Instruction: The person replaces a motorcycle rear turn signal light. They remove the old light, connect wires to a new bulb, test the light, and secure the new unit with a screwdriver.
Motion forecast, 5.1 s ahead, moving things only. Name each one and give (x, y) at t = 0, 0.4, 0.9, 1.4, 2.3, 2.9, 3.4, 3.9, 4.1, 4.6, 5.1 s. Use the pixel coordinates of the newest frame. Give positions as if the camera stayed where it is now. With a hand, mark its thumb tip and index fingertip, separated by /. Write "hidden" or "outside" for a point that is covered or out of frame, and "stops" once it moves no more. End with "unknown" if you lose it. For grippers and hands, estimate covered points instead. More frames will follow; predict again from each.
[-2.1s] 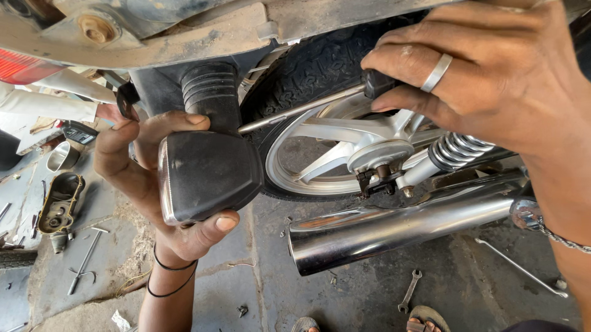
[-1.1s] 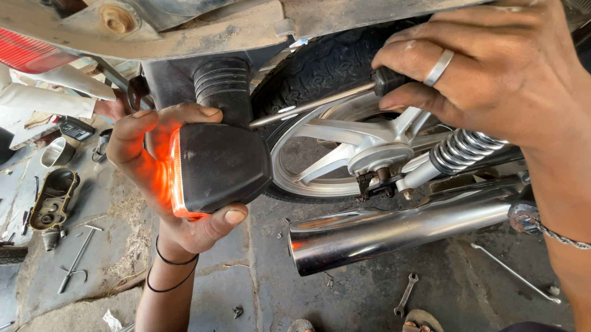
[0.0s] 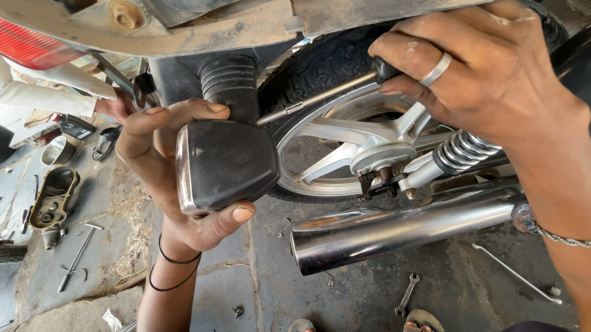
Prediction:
green-handled screwdriver: (380, 72) (388, 78) (393, 84) (384, 89) (378, 83) (375, 81) (371, 81) (370, 84) (365, 86) (371, 87) (372, 87)
black turn signal light with clear lens: (224, 167) (225, 167) (223, 167) (214, 164) (210, 163) (207, 163) (203, 163) stops
left hand: (251, 203)/(161, 124) (250, 205)/(163, 126) (249, 203)/(165, 128) (239, 196)/(157, 122) (236, 199)/(154, 123) (230, 199)/(147, 122) (226, 196)/(147, 122) (227, 200)/(145, 126) stops
right hand: (387, 90)/(394, 58) (379, 94)/(398, 53) (407, 96)/(410, 61) (396, 114)/(411, 59) (385, 109)/(396, 63) (389, 113)/(390, 63) (385, 99)/(407, 70) (375, 109)/(393, 66) (367, 111)/(382, 73) (373, 110)/(394, 71) (379, 116)/(399, 72)

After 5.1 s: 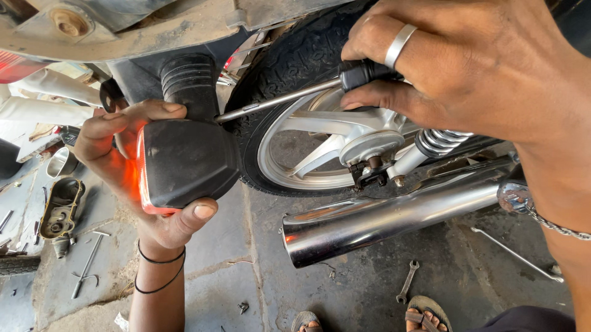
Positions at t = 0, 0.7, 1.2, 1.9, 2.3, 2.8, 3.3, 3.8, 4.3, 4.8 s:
green-handled screwdriver: (350, 77) (350, 88) (358, 85) (338, 52) (341, 55) (346, 63) (344, 65) (348, 55) (362, 59) (466, 20)
black turn signal light with clear lens: (187, 164) (186, 164) (186, 165) (175, 164) (175, 166) (177, 163) (177, 163) (180, 163) (202, 154) (295, 120)
left hand: (216, 199)/(125, 132) (223, 190)/(143, 106) (212, 195)/(164, 121) (201, 196)/(153, 122) (207, 197)/(154, 123) (205, 196)/(156, 121) (205, 195)/(156, 119) (211, 194)/(158, 118) (230, 211)/(180, 122) (313, 191)/(270, 80)
right hand: (360, 105)/(374, 59) (384, 95)/(383, 60) (437, 93)/(462, 53) (424, 22)/(429, 47) (418, 19)/(430, 45) (420, 32)/(406, 43) (414, 10)/(412, 35) (432, 17)/(419, 34) (421, 51)/(415, 19) outside

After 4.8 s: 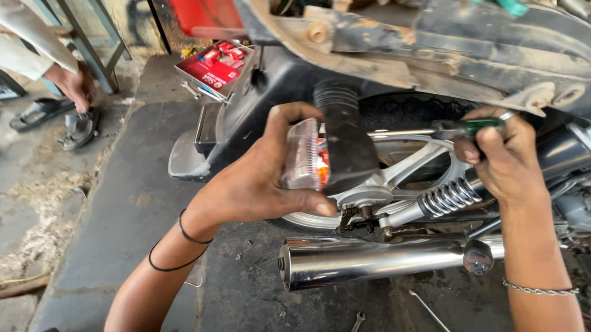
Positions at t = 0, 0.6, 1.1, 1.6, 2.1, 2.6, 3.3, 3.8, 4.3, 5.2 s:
green-handled screwdriver: (443, 131) (457, 126) (443, 130) (437, 128) (444, 128) (441, 121) (434, 123) (438, 122) (439, 116) hidden
black turn signal light with clear lens: (331, 155) (336, 151) (332, 151) (328, 148) (339, 146) (332, 144) (320, 147) (317, 148) (319, 146) (340, 137)
left hand: (331, 218)/(316, 116) (339, 209)/(320, 114) (344, 213)/(316, 107) (336, 227)/(333, 108) (358, 212)/(341, 106) (353, 185)/(347, 111) (339, 191)/(330, 118) (336, 193)/(327, 119) (338, 190)/(332, 118) (362, 181)/(348, 108)
right hand: (488, 132)/(468, 129) (508, 124)/(491, 126) (486, 126)/(468, 125) (472, 138)/(471, 127) (472, 140)/(474, 125) (476, 132)/(472, 121) (491, 113)/(470, 120) (498, 125)/(470, 111) (523, 104)/(485, 131) unknown

